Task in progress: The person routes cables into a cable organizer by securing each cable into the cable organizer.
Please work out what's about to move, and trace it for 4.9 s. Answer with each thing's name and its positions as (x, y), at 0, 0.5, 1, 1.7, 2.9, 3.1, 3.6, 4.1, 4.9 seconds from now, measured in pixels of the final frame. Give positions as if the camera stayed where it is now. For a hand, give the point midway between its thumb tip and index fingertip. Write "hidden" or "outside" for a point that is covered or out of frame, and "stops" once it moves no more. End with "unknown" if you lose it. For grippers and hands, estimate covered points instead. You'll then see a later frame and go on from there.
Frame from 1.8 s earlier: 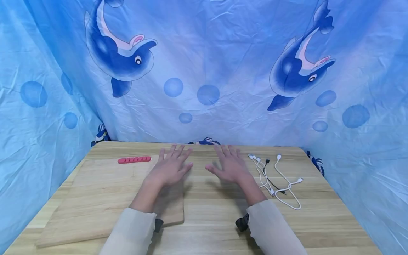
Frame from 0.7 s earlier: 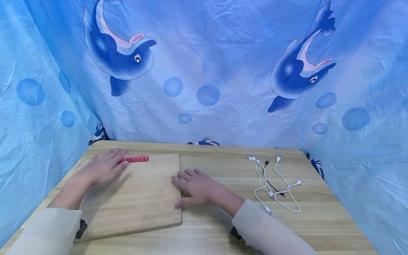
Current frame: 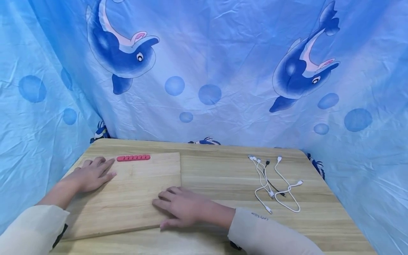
wooden board with red cable organizer: (120, 192) (121, 191) (125, 190) (138, 188) (154, 189) (157, 189) (163, 192) (169, 192) (181, 192)
left hand: (108, 168) (108, 168) (114, 168) (126, 166) (144, 166) (146, 167) (151, 168) (157, 168) (169, 167)
right hand: (149, 217) (153, 220) (159, 218) (171, 216) (191, 215) (194, 215) (201, 217) (208, 218) (219, 219)

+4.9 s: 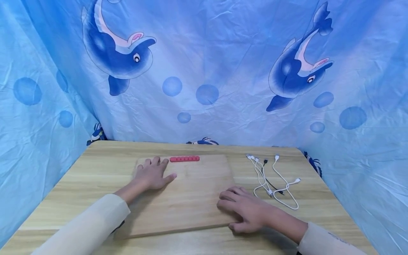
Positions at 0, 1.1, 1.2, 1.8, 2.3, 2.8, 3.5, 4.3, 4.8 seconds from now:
wooden board with red cable organizer: (180, 192) (196, 192) (197, 192) (201, 193) stops
left hand: (167, 168) (181, 168) (182, 168) (185, 169) (186, 169) unknown
right hand: (219, 218) (230, 223) (231, 224) (236, 226) (238, 225) (238, 223) (236, 206) (248, 176) (256, 163)

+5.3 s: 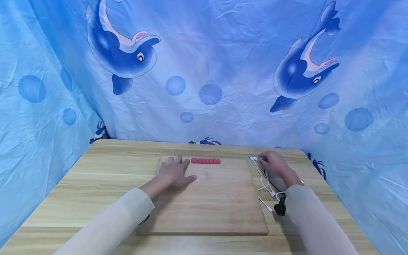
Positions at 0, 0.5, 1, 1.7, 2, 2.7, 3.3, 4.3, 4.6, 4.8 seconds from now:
white USB cable: (264, 187) (264, 187) (262, 186) (262, 185) (262, 186) (269, 182) (268, 173) (235, 159) (229, 158) (226, 159)
right hand: (256, 160) (253, 155) (252, 159) (251, 156) (253, 153) (251, 150) (247, 144) (221, 133) (216, 132) (213, 131)

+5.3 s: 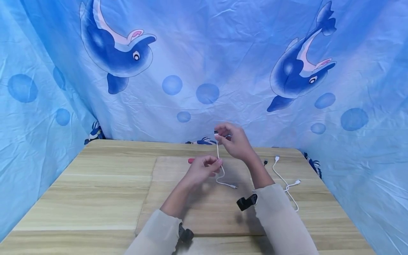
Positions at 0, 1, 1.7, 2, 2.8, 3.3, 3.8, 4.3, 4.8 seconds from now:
white USB cable: (221, 166) (214, 181) (216, 191) stops
left hand: (219, 164) (212, 179) (210, 183) stops
right hand: (212, 133) (213, 153) (213, 158) (212, 156) (212, 158) (212, 158) (211, 157) (213, 155) (231, 151)

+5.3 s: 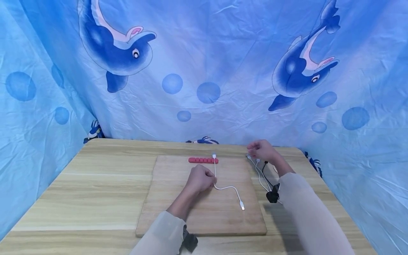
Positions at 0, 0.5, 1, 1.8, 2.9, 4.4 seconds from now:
white USB cable: (260, 178) (260, 178) (260, 178) (262, 178) (264, 180) (266, 169)
left hand: (212, 182) (212, 182) (212, 182) (212, 182) (213, 182) (215, 170)
right hand: (247, 151) (258, 156) (257, 159) (255, 161) (252, 159) (239, 138)

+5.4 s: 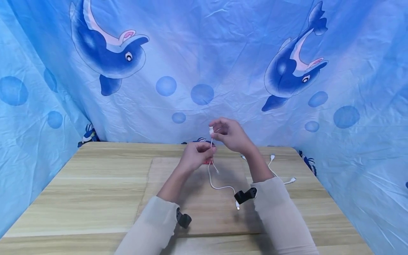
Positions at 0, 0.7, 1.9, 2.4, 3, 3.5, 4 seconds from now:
white USB cable: (211, 154) (205, 166) (205, 178) stops
left hand: (213, 151) (206, 154) (203, 172) stops
right hand: (207, 131) (205, 136) (204, 154) (204, 156) stops

